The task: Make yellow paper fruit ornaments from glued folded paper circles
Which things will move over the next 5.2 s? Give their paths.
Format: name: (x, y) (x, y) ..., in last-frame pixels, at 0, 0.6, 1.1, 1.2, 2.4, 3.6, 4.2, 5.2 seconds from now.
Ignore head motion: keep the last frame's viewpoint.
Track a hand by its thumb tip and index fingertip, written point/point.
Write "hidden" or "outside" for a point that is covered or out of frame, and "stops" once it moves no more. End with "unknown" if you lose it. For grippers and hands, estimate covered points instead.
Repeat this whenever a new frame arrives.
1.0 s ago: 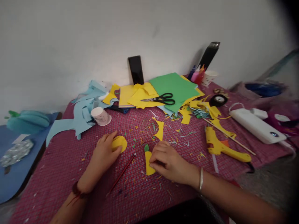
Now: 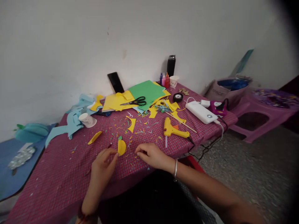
yellow paper fruit with green stem and leaf: (121, 147) (122, 147) (115, 141) (115, 141) (123, 156) (129, 161) (130, 154) (126, 157)
left hand: (117, 153)/(118, 153) (122, 148)/(120, 147) (109, 142)/(109, 144) (109, 141)/(108, 144) (117, 166)/(122, 167) (115, 163)/(117, 162) (122, 158)/(124, 158) (123, 165)/(123, 166)
right hand: (138, 153)/(136, 156) (137, 157)/(135, 160) (136, 151)/(134, 154) (134, 149)/(131, 151) (127, 158)/(127, 158) (130, 157)/(128, 154) (134, 156)/(131, 153) (136, 156)/(133, 154)

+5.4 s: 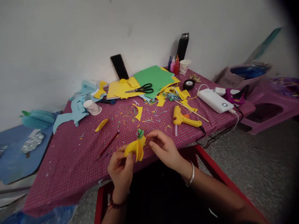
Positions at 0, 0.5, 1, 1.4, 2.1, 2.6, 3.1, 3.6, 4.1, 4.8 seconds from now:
yellow paper fruit with green stem and leaf: (136, 148) (129, 151) (131, 149) (135, 149) (144, 160) (148, 165) (153, 160) (149, 156) (148, 153) (145, 152)
left hand: (130, 153)/(129, 158) (121, 149)/(125, 149) (125, 151)/(123, 157) (128, 155)/(126, 160) (134, 161)/(133, 166) (140, 165)/(140, 167) (140, 167)/(142, 172) (136, 161)/(138, 163) (139, 161)/(142, 159) (138, 154)/(134, 151)
right hand: (149, 143)/(146, 140) (148, 158)/(140, 150) (146, 159)/(138, 150) (143, 156)/(143, 146) (148, 152)/(149, 152) (153, 159)/(151, 159) (156, 152)/(155, 154) (152, 149)/(154, 150) (151, 145)/(154, 148) (151, 145)/(154, 150)

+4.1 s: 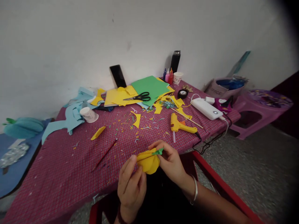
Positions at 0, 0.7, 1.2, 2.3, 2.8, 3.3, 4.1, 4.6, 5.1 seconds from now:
yellow paper fruit with green stem and leaf: (149, 161) (147, 160) (142, 161) (136, 161) (137, 161) (135, 148) stops
left hand: (139, 170)/(143, 168) (139, 163)/(135, 159) (141, 161)/(142, 164) (132, 166)/(134, 166) (135, 159)/(139, 148) (131, 146)/(139, 138) (128, 153)/(133, 151) (128, 155)/(135, 153) (128, 160)/(135, 155)
right hand: (152, 152)/(155, 155) (152, 153)/(155, 157) (150, 158)/(150, 161) (159, 154)/(157, 156) (154, 151)/(150, 151) (153, 143)/(148, 142) (145, 158)/(137, 153) (182, 131)/(177, 121) (171, 129)/(168, 134)

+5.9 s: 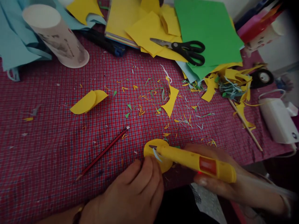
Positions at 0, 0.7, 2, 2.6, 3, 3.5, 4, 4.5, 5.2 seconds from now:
yellow hot glue gun: (199, 164) (208, 164) (197, 174) (196, 172) (205, 172) (220, 170) (209, 168) (201, 164) hidden
left hand: (158, 195)/(160, 175) (154, 191)/(159, 175) (157, 191)/(160, 176) (157, 192)/(160, 176) (153, 192)/(158, 175) (150, 195)/(157, 178) (151, 193)/(159, 178) (154, 193)/(158, 178) (152, 189)/(160, 176)
right hand: (191, 178)/(191, 171) (197, 177)/(194, 169) (188, 187)/(182, 176) (187, 186)/(183, 176) (197, 187)/(193, 178) (211, 183)/(202, 171) (199, 183)/(198, 176) (194, 175)/(194, 172) unknown

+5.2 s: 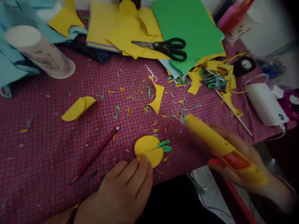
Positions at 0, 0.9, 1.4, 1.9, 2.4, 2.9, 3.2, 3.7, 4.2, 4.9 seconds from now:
yellow paper fruit with green stem and leaf: (149, 151) (151, 151) (148, 149) (144, 146) (145, 146) (145, 146) (145, 146) (150, 153) hidden hidden
left hand: (141, 182)/(151, 170) (139, 146)/(142, 149) (137, 141)/(140, 147) (129, 137)/(132, 141) (146, 164)/(142, 150) (141, 159)/(136, 148) (138, 157)/(132, 151) (142, 160)/(141, 164) unknown

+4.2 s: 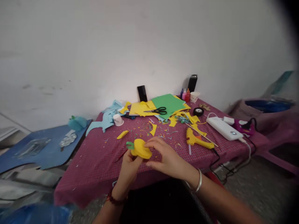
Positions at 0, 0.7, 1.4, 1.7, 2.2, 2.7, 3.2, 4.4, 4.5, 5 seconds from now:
yellow paper fruit with green stem and leaf: (141, 149) (139, 168) (154, 175) (149, 174) (148, 168) (148, 162) (150, 167) (156, 170) (156, 170) (156, 167)
left hand: (147, 154)/(143, 150) (144, 171)/(143, 171) (152, 175)/(150, 178) (148, 172)/(148, 173) (148, 169)/(148, 167) (150, 170)/(149, 160) (143, 171)/(149, 162) (140, 166)/(141, 155) (140, 166)/(143, 159) (153, 175)/(149, 162)
right hand: (148, 163)/(144, 148) (152, 187)/(148, 175) (169, 179)/(155, 164) (162, 187)/(155, 170) (158, 182)/(156, 171) (157, 178)/(150, 169) (164, 174)/(161, 165) (159, 170)/(162, 173) (160, 169)/(163, 172) (162, 170)/(161, 176)

